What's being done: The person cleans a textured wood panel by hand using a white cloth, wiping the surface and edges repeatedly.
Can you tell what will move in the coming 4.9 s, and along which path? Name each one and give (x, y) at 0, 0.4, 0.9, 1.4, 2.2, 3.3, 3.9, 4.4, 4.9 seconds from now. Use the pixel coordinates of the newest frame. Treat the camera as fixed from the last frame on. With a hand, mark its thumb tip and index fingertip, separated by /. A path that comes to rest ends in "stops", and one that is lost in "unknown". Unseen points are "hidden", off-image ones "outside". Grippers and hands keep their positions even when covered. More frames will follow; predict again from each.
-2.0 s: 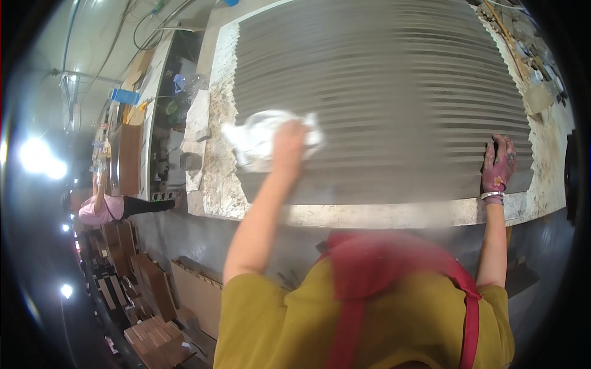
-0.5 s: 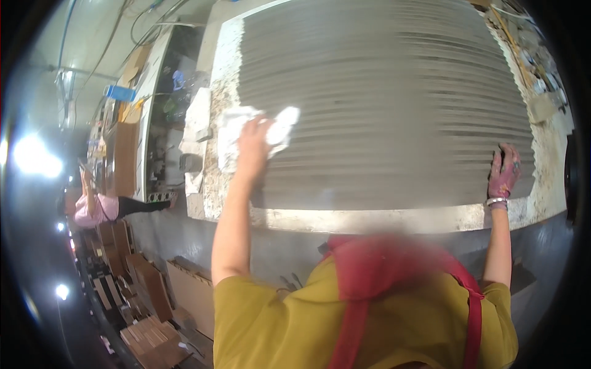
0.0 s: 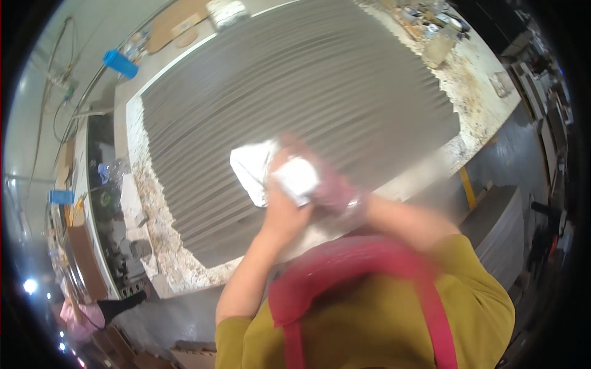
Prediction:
white cloth: (271, 173) (267, 181) (304, 118) (295, 137) (313, 110) (297, 126) (354, 98) (411, 84) (410, 73)
left hand: (305, 193)/(289, 157) (262, 234)/(229, 198) (262, 234)/(227, 201) (202, 227)/(179, 215) (171, 220)/(174, 208) (239, 195)/(218, 171) stops
right hand: (290, 179)/(281, 145) (272, 203)/(252, 191) (318, 138)/(308, 113) (311, 157)/(294, 139) (330, 132)/(320, 114) (305, 148)/(297, 130) (353, 128)/(342, 117) (397, 102)/(390, 95) (404, 90)/(400, 87)

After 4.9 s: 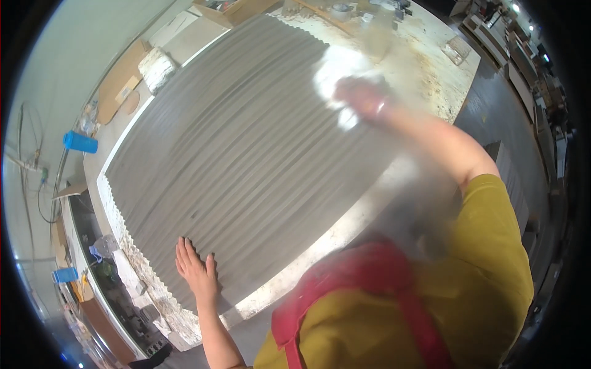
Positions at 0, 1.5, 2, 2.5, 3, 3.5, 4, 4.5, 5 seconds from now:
white cloth: (343, 81) (376, 84) (389, 80) (397, 78) (221, 170) (240, 157) (147, 240) (142, 248) (173, 211)
right hand: (340, 103)/(335, 101) (380, 93)/(372, 85) (389, 86)/(385, 76) (401, 71)/(397, 62) (233, 212)/(211, 197) (255, 189)/(231, 177) (159, 236)/(144, 225) (159, 260)/(147, 254) (190, 208)/(172, 196)

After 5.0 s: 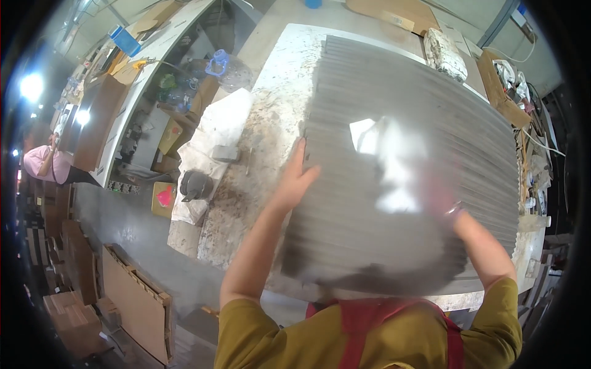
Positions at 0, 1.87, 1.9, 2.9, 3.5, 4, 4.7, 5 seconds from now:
white cloth: (390, 161) (322, 95) (311, 90) (443, 89) (405, 44) (314, 36) (469, 151) (442, 168)
left hand: (314, 167)/(301, 140) (330, 114)/(323, 104) (310, 102)/(301, 98) (454, 117)/(455, 98) (410, 53)/(407, 37) (314, 33)/(308, 32) (420, 136)/(415, 113) (385, 147)/(375, 124)
right hand: (411, 183)/(411, 157) (490, 209)/(498, 196) (489, 210)/(497, 196) (491, 212)/(500, 198) (490, 215)/(499, 200) (488, 213)/(498, 200) (465, 161)/(474, 137) (429, 192)/(433, 173)

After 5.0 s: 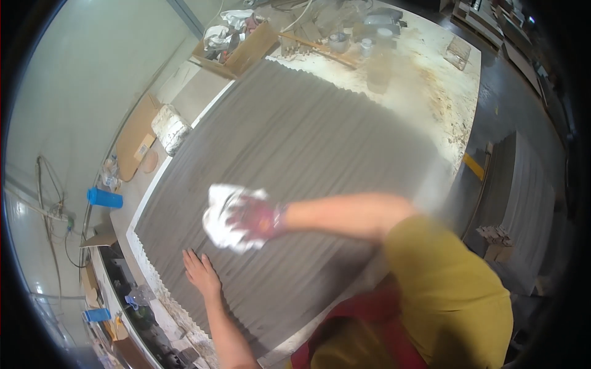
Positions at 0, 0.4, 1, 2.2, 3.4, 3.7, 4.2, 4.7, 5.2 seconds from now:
white cloth: (234, 217) (319, 82) (301, 124) (324, 99) (294, 64) (204, 178) (260, 67) (202, 123) (203, 123)
left hand: (203, 257)/(189, 251) (203, 253)/(188, 247) (210, 254)/(194, 249) (216, 249)/(200, 244) (195, 245)/(183, 241) (192, 223)/(182, 221) (194, 223)/(181, 220) unknown
right hand: (246, 242)/(232, 231) (317, 86)/(319, 80) (304, 148)/(303, 141) (338, 107)/(332, 99) (299, 63)/(301, 63) (222, 210)/(207, 199) (258, 73)/(258, 71) (220, 115)/(219, 109) (202, 136)/(201, 131)

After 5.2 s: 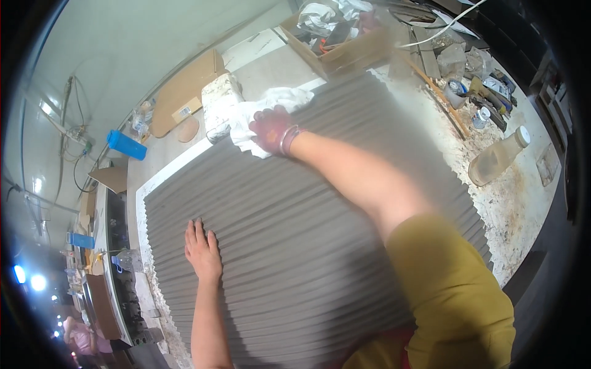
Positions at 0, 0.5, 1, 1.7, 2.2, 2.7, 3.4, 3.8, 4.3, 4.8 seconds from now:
white cloth: (263, 118) (329, 75) (382, 67) (277, 153) (349, 103) (225, 141) (272, 181) (376, 117) (390, 120) (358, 148)
left hand: (210, 233)/(197, 221) (209, 235)/(197, 223) (206, 237)/(194, 225) (206, 237)/(196, 225) (205, 240)/(193, 227) (209, 235)/(197, 222) (206, 236)/(195, 224) (209, 231)/(198, 219) (207, 240)/(195, 229) (335, 210)/(301, 173)
right hand: (256, 134)/(258, 127) (325, 80)/(327, 78) (379, 66)/(382, 66) (294, 193)/(282, 180) (356, 128)/(352, 115) (224, 177)/(214, 157) (311, 208)/(294, 197) (384, 135)/(375, 118) (407, 136)/(405, 119) (379, 150)/(364, 141)

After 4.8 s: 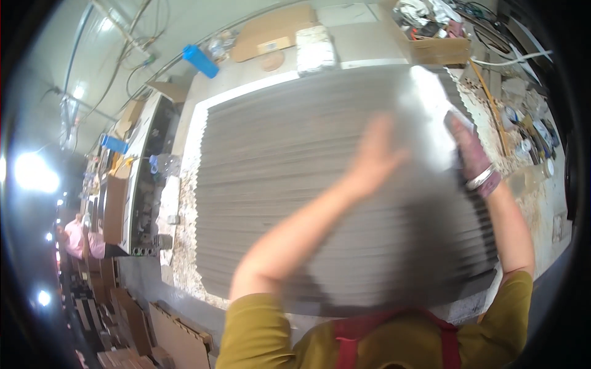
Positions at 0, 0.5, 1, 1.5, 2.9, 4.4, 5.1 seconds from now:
white cloth: (432, 115) (382, 126) (330, 130) (195, 182) (269, 191) (364, 251) (364, 251)
small gray sanding block: (173, 220) (173, 220) (173, 220) (173, 220) (173, 220) (240, 159) (320, 155)
left hand: (400, 157)/(383, 119) (389, 159)/(385, 133) (350, 157)/(344, 139) (198, 189)/(190, 182) (282, 211)/(278, 194) (241, 166)/(238, 148) (322, 162)/(320, 149)
right hand: (448, 120)/(437, 114) (444, 141)/(446, 121) (446, 141)/(446, 120) (444, 136)/(442, 117) (427, 156)/(430, 134) (431, 160)/(434, 138) (430, 158)/(434, 137)

